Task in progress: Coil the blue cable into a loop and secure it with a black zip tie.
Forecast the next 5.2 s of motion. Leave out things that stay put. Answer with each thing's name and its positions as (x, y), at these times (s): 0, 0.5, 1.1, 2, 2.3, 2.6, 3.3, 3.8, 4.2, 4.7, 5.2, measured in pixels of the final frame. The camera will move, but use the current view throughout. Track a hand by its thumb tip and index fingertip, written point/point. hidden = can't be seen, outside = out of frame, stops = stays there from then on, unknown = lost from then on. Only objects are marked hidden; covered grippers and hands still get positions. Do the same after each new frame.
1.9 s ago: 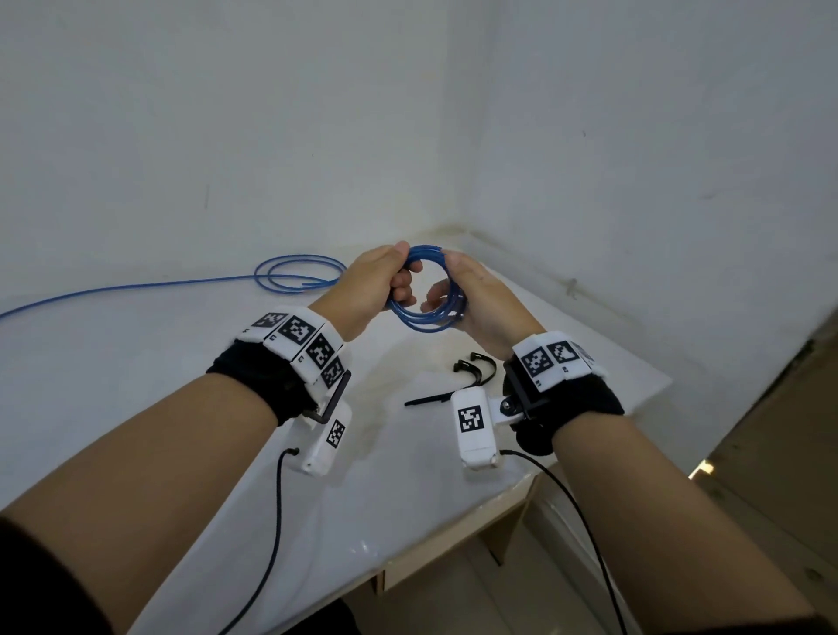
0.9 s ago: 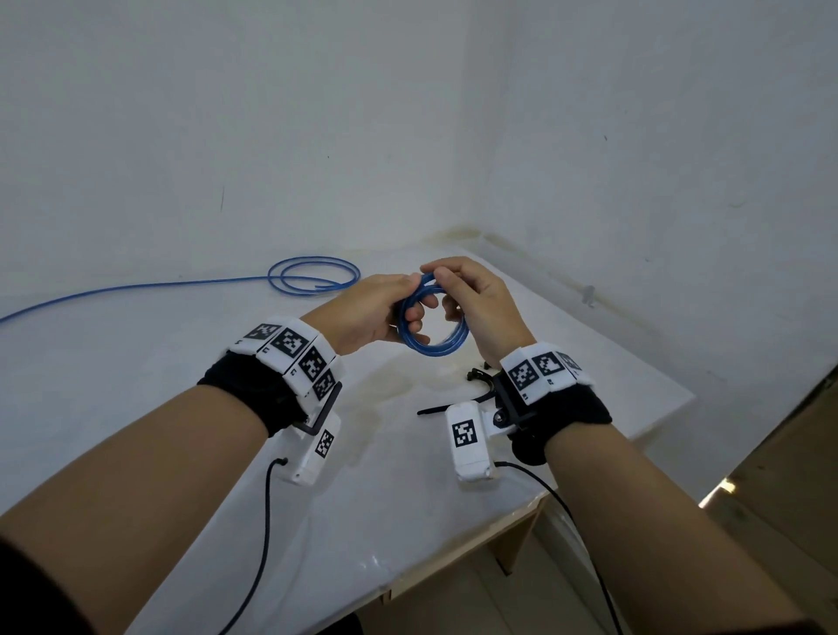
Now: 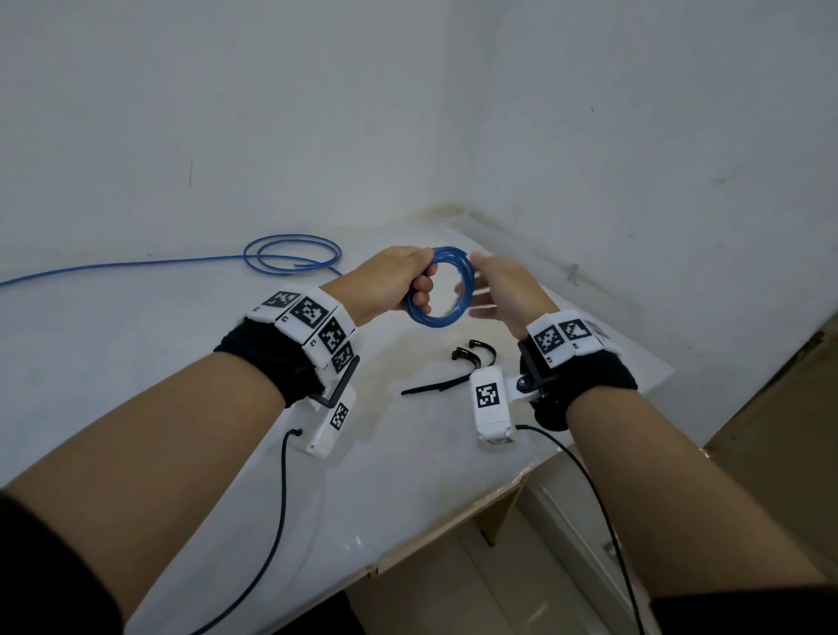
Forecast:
blue cable coil: (440, 287) (423, 279) (318, 264) outside outside outside outside outside outside outside outside
black zip tie: (488, 359) (486, 368) (379, 255) outside outside outside outside outside outside outside outside
left hand: (430, 253)/(436, 273) (411, 247)/(419, 268) (297, 229)/(310, 252) outside outside outside outside outside outside outside outside
right hand: (467, 258)/(457, 274) (493, 361)/(496, 357) (396, 267)/(391, 263) outside outside outside outside outside outside outside (2, 248)/outside

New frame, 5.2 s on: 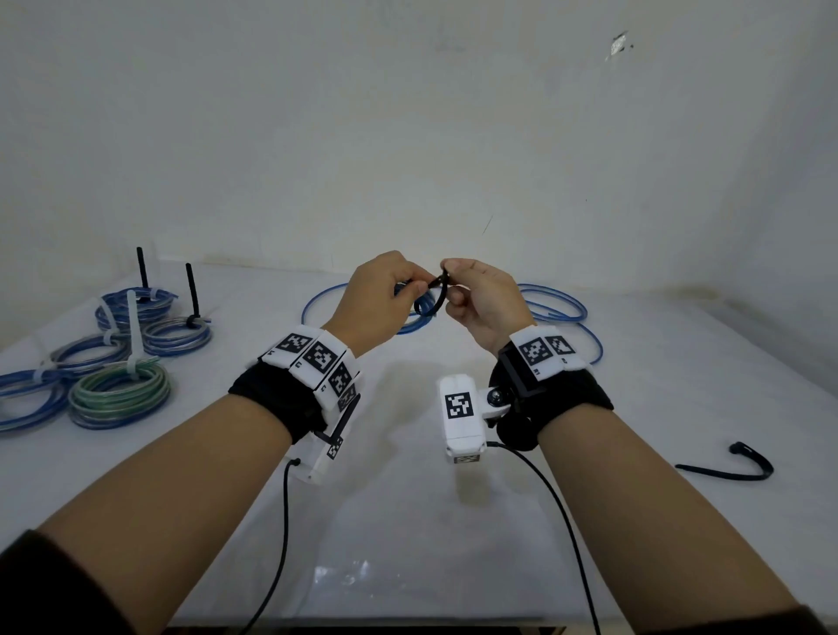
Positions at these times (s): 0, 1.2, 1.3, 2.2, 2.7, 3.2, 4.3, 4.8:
blue cable coil: (411, 306) (422, 313) (424, 316) (434, 315) (428, 317) (395, 286) (79, 310) outside
black zip tie: (439, 288) (437, 255) (443, 254) (446, 265) (443, 267) (391, 238) (79, 242) (30, 320)
left hand: (418, 280)/(433, 280) (421, 264)/(429, 269) (422, 267)/(431, 271) (442, 284)/(441, 273) (434, 280)/(435, 276) (368, 247)/(360, 247) (54, 294)/(67, 287) outside
right hand: (447, 269)/(445, 268) (436, 248)/(431, 258) (439, 253)/(434, 262) (447, 266)/(444, 273) (442, 268)/(441, 277) (401, 249)/(402, 252) (119, 289)/(113, 317) (13, 376)/(45, 369)

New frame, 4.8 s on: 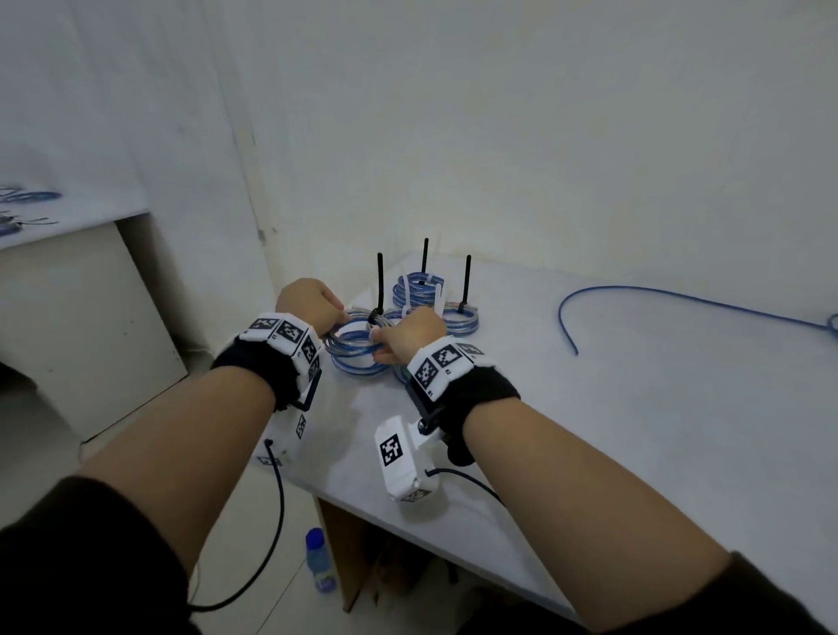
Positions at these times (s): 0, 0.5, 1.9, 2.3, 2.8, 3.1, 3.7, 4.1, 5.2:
blue and grey cable: (831, 323) (831, 323) (818, 360) (741, 325) (649, 346) (642, 348) (590, 314) (618, 322) (666, 246)
left hand: (348, 316)/(343, 318) (361, 264)/(359, 255) outside outside (815, 243)/(828, 242) (825, 247)/(836, 279) (780, 181)/(824, 183) (724, 276)/(742, 300) (784, 212)/(807, 221)
right hand: (374, 334)/(384, 332) (412, 312)/(410, 316) outside outside (822, 281)/(819, 276) (837, 254)/(800, 250) (710, 361)/(685, 351) (806, 268)/(775, 267) (773, 308)/(745, 311)

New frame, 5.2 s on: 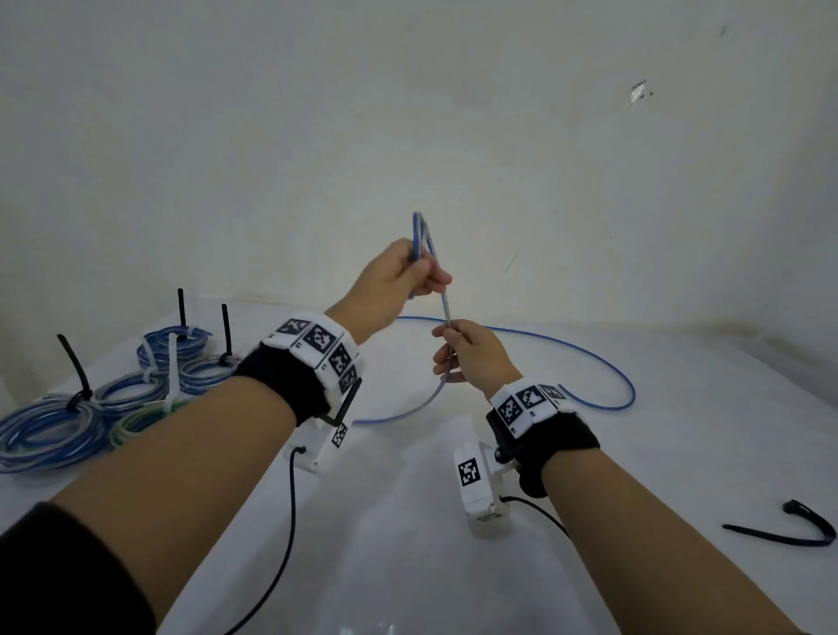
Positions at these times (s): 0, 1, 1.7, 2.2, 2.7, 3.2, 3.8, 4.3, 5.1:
blue and grey cable: (435, 278) (402, 319) (430, 346) (419, 278) (415, 287) (437, 344) (443, 347) (439, 301) (431, 297)
left hand: (422, 260)/(432, 266) (410, 327)/(405, 339) (444, 303)/(451, 334) (400, 245)/(416, 247) (411, 277)/(419, 279) (429, 308)/(443, 332) (439, 305)/(449, 342) (413, 254)/(435, 277) (416, 260)/(438, 267)
right hand: (449, 331)/(433, 336) (474, 342)/(466, 344) (464, 331)/(456, 323) (476, 354)/(476, 344) (432, 344)/(421, 341) (457, 296)/(473, 307) (493, 297)/(482, 296) (475, 328)/(475, 324) (444, 328)/(448, 334)

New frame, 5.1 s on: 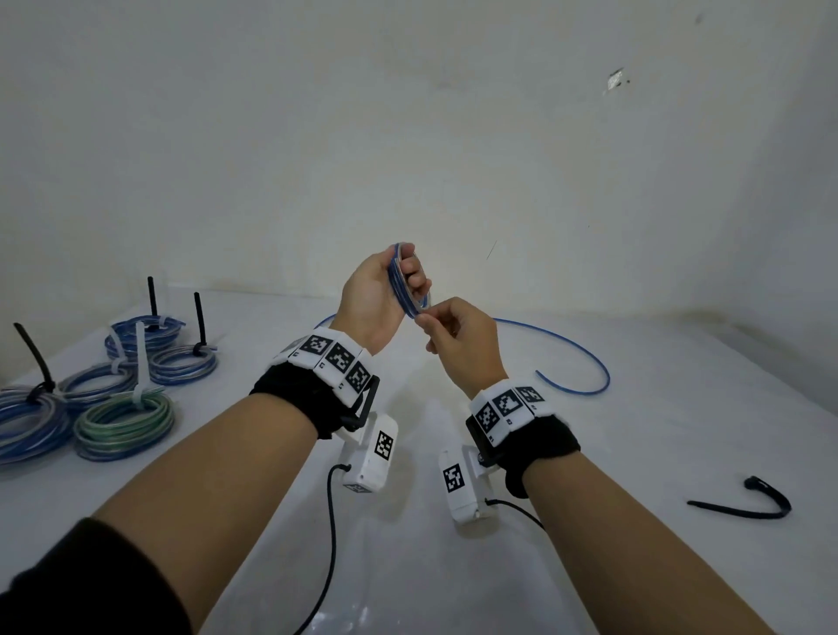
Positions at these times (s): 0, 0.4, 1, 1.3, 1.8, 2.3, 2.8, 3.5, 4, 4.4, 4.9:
blue and grey cable: (407, 283) (433, 297) (463, 341) (502, 343) (639, 363) (747, 407) (731, 403) (642, 367) (488, 336) (424, 339) (398, 350)
black zip tie: (757, 512) (757, 512) (757, 512) (757, 512) (757, 512) (757, 512) (759, 486) (740, 390) (530, 306) (454, 286) (425, 287)
left hand: (391, 246)/(413, 253) (419, 246)/(431, 283) (462, 271)/(458, 314) (500, 293)/(510, 324) (636, 322)/(648, 346) (742, 362)/(749, 386) (726, 360)/(735, 383) (632, 328)/(641, 351) (477, 298)/(487, 321) (415, 306)/(421, 324) (394, 311)/(397, 331)
right hand: (421, 315)/(424, 321) (449, 306)/(455, 308) (471, 299)/(471, 292) (516, 303)/(511, 301) (658, 324)/(662, 325) (805, 454)/(805, 456) (782, 497)/(797, 497) (728, 401)/(727, 390) (519, 331)/(516, 339) (439, 309)/(443, 317) (417, 304)/(414, 306)

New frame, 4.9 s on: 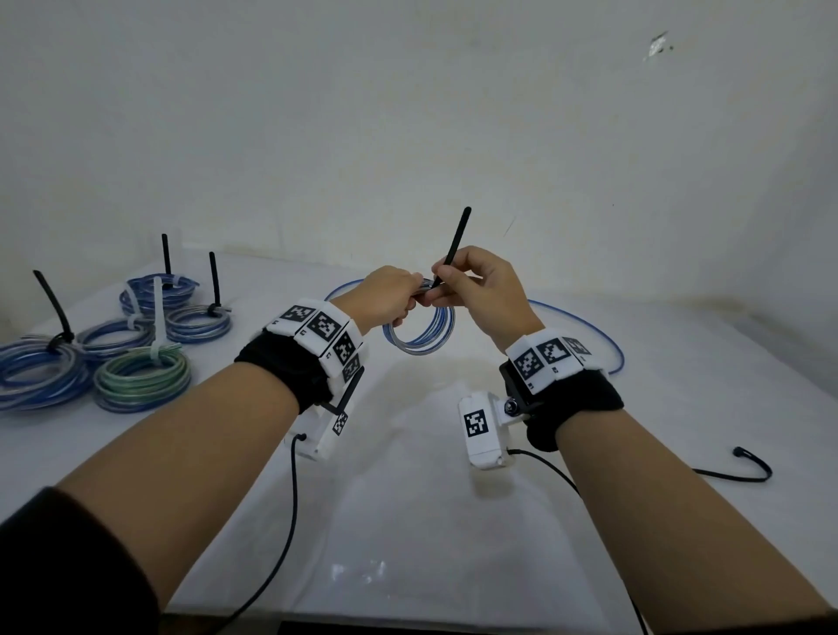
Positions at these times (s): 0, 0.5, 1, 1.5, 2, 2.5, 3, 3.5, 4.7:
blue and grey cable: (419, 318) (418, 307) (424, 304) (424, 304) (427, 307) (425, 308) (423, 311) (429, 310) (446, 324)
black zip tie: (452, 254) (447, 255) (444, 263) (438, 271) (443, 274) (446, 275) (448, 287) (461, 277) (476, 272)
left hand: (416, 278)/(420, 298) (420, 267)/(428, 284) (429, 253)/(433, 258) (424, 253)/(430, 257) (428, 255)/(433, 258) (436, 263)/(441, 266) (437, 274)/(444, 274) (439, 268)/(452, 260) (454, 277)/(465, 278)
right hand: (442, 272)/(438, 273) (439, 272)/(432, 280) (451, 247)/(445, 262) (445, 270)/(448, 282) (452, 272)/(448, 283) (457, 262)/(452, 270) (456, 265)/(451, 267) (481, 258)/(482, 259) (490, 253)/(483, 257)

